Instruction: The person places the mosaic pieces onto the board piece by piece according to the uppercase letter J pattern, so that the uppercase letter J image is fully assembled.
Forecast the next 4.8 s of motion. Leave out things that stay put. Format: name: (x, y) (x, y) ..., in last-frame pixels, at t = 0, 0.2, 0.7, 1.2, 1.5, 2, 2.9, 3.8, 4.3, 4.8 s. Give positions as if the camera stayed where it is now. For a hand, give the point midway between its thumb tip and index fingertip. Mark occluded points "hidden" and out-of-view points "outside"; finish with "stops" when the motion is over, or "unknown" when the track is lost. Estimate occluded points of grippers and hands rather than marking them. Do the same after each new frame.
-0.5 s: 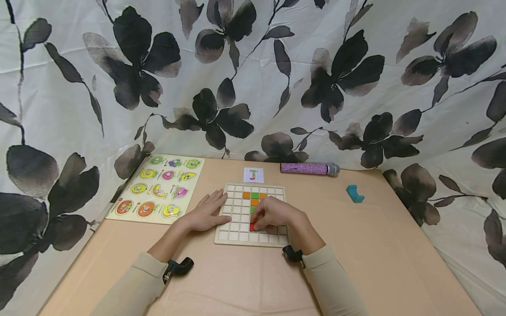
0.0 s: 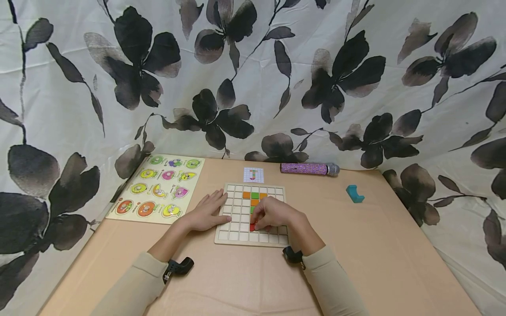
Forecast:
red quarter-circle mosaic piece: (293, 223) (293, 223) (293, 223) (293, 223) (293, 223) (293, 223) (293, 220) (292, 216) (286, 205) (271, 203)
right hand: (252, 229) (251, 225) (271, 207) (281, 208) (287, 215) (292, 222) (293, 223) (291, 219) (284, 207) (269, 205)

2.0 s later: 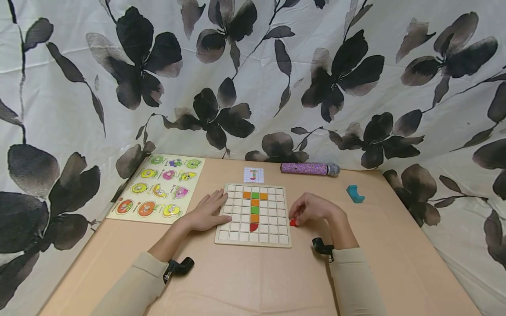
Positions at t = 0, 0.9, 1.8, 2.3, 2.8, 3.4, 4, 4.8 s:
red quarter-circle mosaic piece: (293, 223) (294, 220) (292, 216) (286, 204) (271, 203) (258, 204) (252, 207) (247, 217)
right hand: (293, 222) (293, 223) (291, 218) (284, 207) (269, 204) (257, 205) (250, 207) (242, 216)

